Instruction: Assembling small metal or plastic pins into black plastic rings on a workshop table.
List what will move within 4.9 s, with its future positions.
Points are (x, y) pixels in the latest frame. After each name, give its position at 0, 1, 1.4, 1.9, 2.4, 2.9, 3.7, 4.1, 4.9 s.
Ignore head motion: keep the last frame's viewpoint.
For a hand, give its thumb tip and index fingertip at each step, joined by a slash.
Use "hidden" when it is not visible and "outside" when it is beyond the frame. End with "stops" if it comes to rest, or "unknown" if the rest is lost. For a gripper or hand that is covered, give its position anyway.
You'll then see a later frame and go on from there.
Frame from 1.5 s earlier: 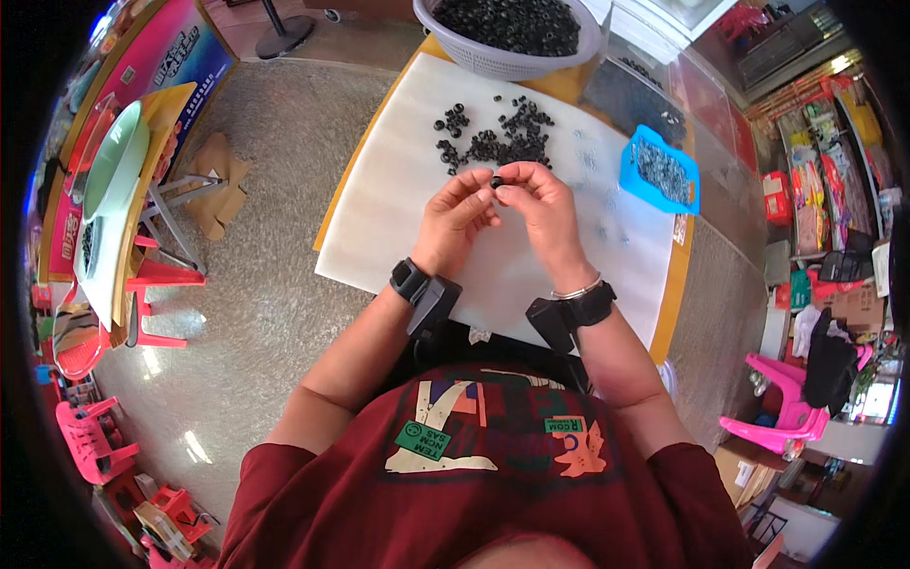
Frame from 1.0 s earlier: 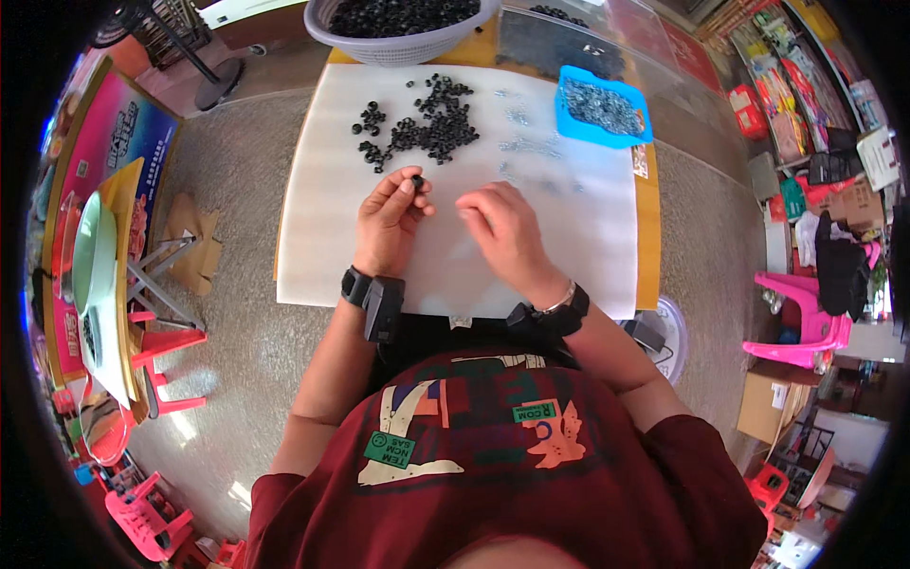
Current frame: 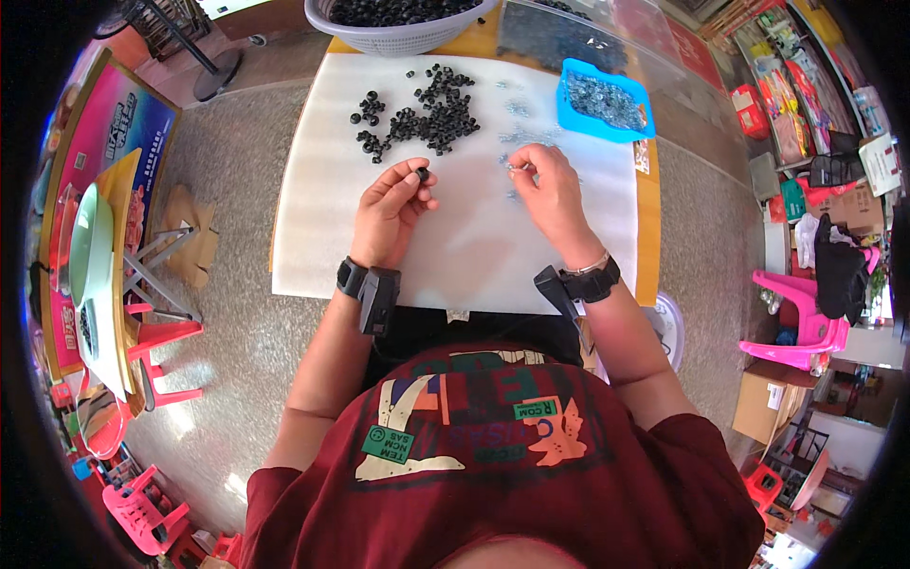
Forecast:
black plastic ring: (422, 174) (434, 177) (441, 182) (404, 167) (418, 170) (425, 173) (428, 173) (432, 176) (440, 183)
small clear blue pin: (513, 169) (449, 176) hidden hidden hidden hidden hidden hidden hidden
small black plastic insert: hidden hidden hidden hidden (453, 149) (431, 166) (432, 168) hidden hidden
left hand: (412, 177)/(425, 161) (424, 182)/(436, 168) (434, 186)/(445, 171) (396, 173)/(408, 158) (407, 177)/(420, 161) (414, 177)/(429, 162) (417, 179)/(431, 165) (426, 179)/(436, 167) (436, 185)/(446, 174)
right hand: (518, 171)/(518, 167) (459, 178)/(458, 168) (450, 185)/(451, 175) (470, 159)/(474, 156) (457, 153)/(460, 148) (441, 171)/(437, 159) (441, 173)/(436, 162) (446, 179)/(440, 167) (448, 196)/(448, 181)

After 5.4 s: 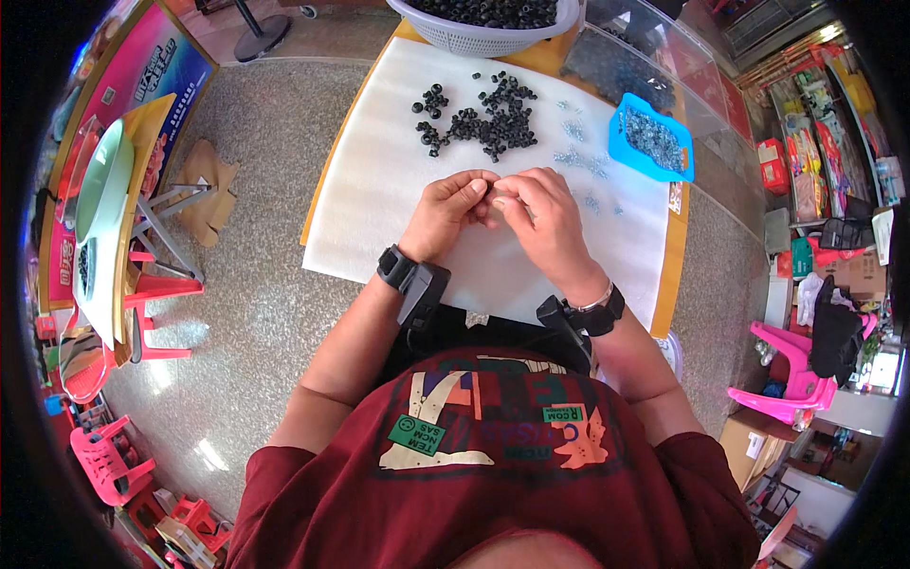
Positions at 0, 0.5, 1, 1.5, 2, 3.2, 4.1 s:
left hand: (481, 180)/(497, 180) (486, 193)/(491, 168) (480, 180)/(493, 173) (480, 180)/(492, 184) (464, 168)/(480, 161) (466, 178)/(481, 168) (474, 179)/(490, 173)
right hand: (505, 200)/(504, 190) (499, 199)/(496, 187) (624, 51)/(644, 41) (431, 137)/(433, 133) (491, 167)/(483, 160) (537, 182)/(537, 179) (500, 187)/(491, 171)

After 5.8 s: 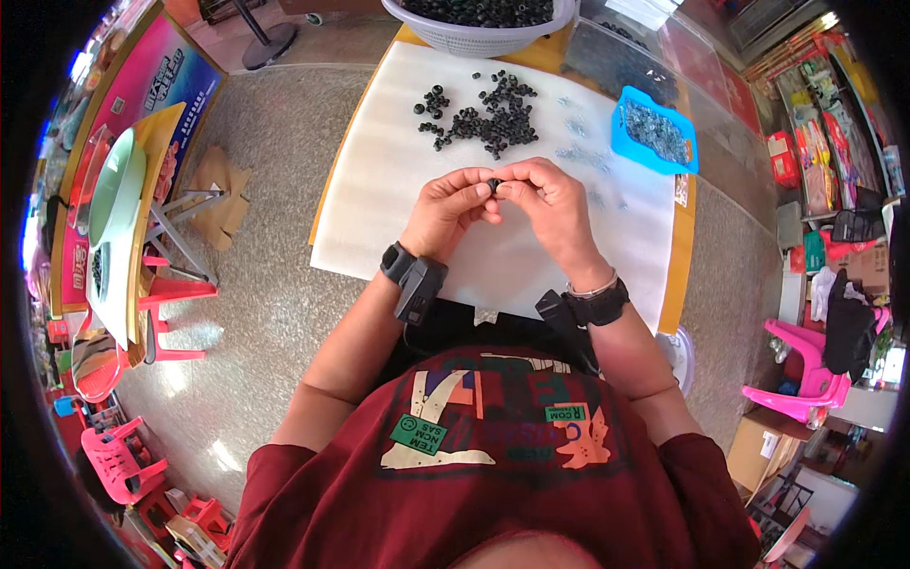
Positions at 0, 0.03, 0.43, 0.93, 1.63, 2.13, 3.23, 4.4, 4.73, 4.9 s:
black plastic ring: (493, 185) (494, 185) (495, 188) (497, 190) (517, 175) hidden hidden hidden hidden hidden
left hand: (484, 187)/(495, 176) (484, 187)/(496, 176) (488, 189)/(502, 183) (486, 185)/(504, 184) (490, 187)/(496, 164) (483, 181)/(499, 172) (461, 167)/(482, 166) (470, 176)/(482, 169) stops
right hand: (508, 186)/(502, 175) (509, 187)/(502, 175) (507, 195)/(503, 181) (510, 199)/(505, 185) (528, 172)/(523, 161) (589, 53)/(591, 41) (484, 174)/(477, 164) (585, 195)/(584, 188) (603, 205)/(599, 193) (604, 218)/(599, 209)

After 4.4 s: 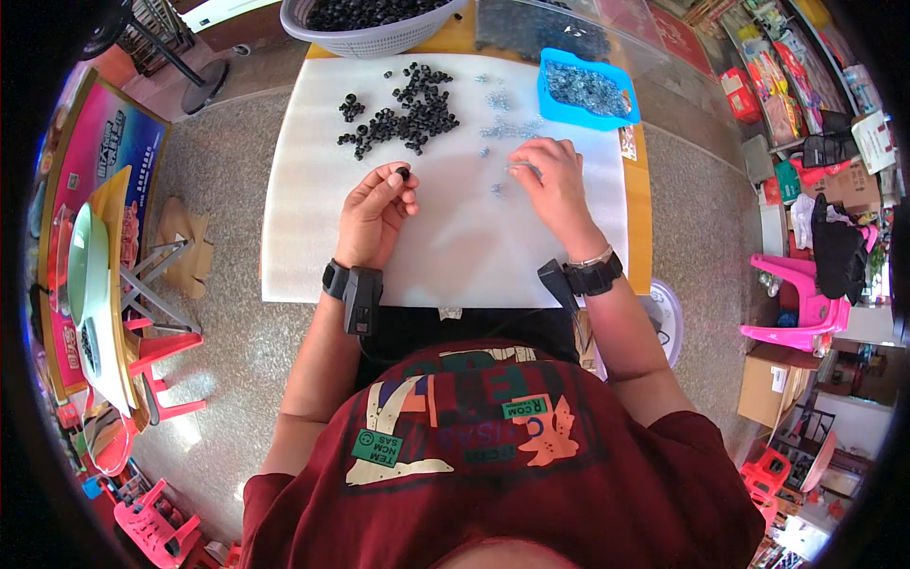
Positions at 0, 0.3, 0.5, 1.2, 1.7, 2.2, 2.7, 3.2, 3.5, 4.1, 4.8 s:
small clear blue pin: hidden hidden hidden hidden hidden hidden hidden (428, 167) (408, 174) hidden hidden
right hand: (521, 170)/(518, 163) (542, 175)/(535, 164) (546, 189)/(538, 181) (562, 200)/(559, 192) (542, 191)/(532, 176) (549, 195)/(545, 189) (530, 183)/(526, 178) (438, 165)/(436, 159) (419, 173)/(417, 167) (423, 177)/(423, 174) (428, 156)/(432, 152)

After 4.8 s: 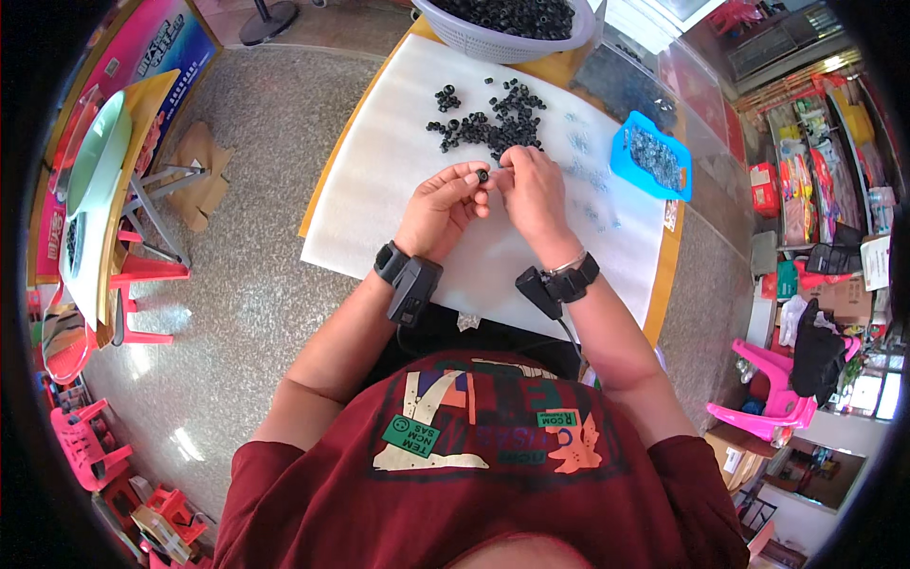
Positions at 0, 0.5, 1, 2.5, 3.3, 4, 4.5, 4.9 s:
black plastic ring: (482, 175) (484, 177) (492, 183) (495, 191) hidden hidden hidden hidden
black plastic ring: hidden hidden hidden hidden hidden (459, 120) (496, 190) (486, 188)
left hand: (470, 177)/(486, 169) (473, 179)/(490, 172) (478, 182)/(493, 177) (484, 187)/(500, 188) (485, 188)/(501, 179) (483, 183)/(497, 174) (484, 188)/(493, 187) (482, 188)/(490, 182)
right hand: (504, 171)/(510, 169) (512, 176)/(514, 173) (510, 189)/(510, 181) (508, 200)/(511, 190) (670, 76)/(682, 69) (466, 123)/(465, 119) (506, 200)/(503, 190) (586, 207)/(587, 201)

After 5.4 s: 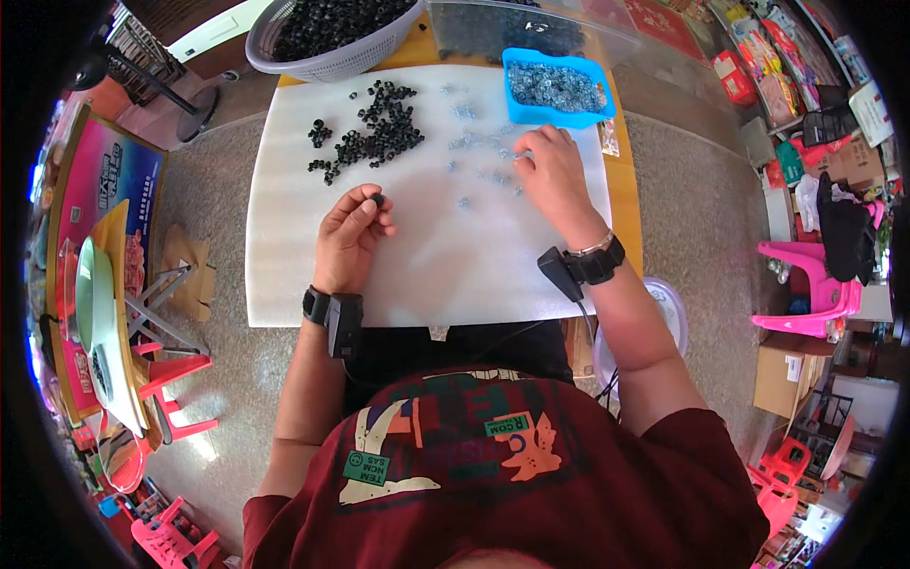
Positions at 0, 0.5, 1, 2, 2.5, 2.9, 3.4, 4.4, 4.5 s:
right hand: (524, 159)/(521, 148) (519, 152)/(517, 151) (503, 153)/(506, 147) (383, 183)/(383, 178) (384, 159)/(378, 156) (381, 187)/(378, 180) (386, 198)/(376, 192) (402, 208)/(391, 198) (403, 208)/(393, 197)

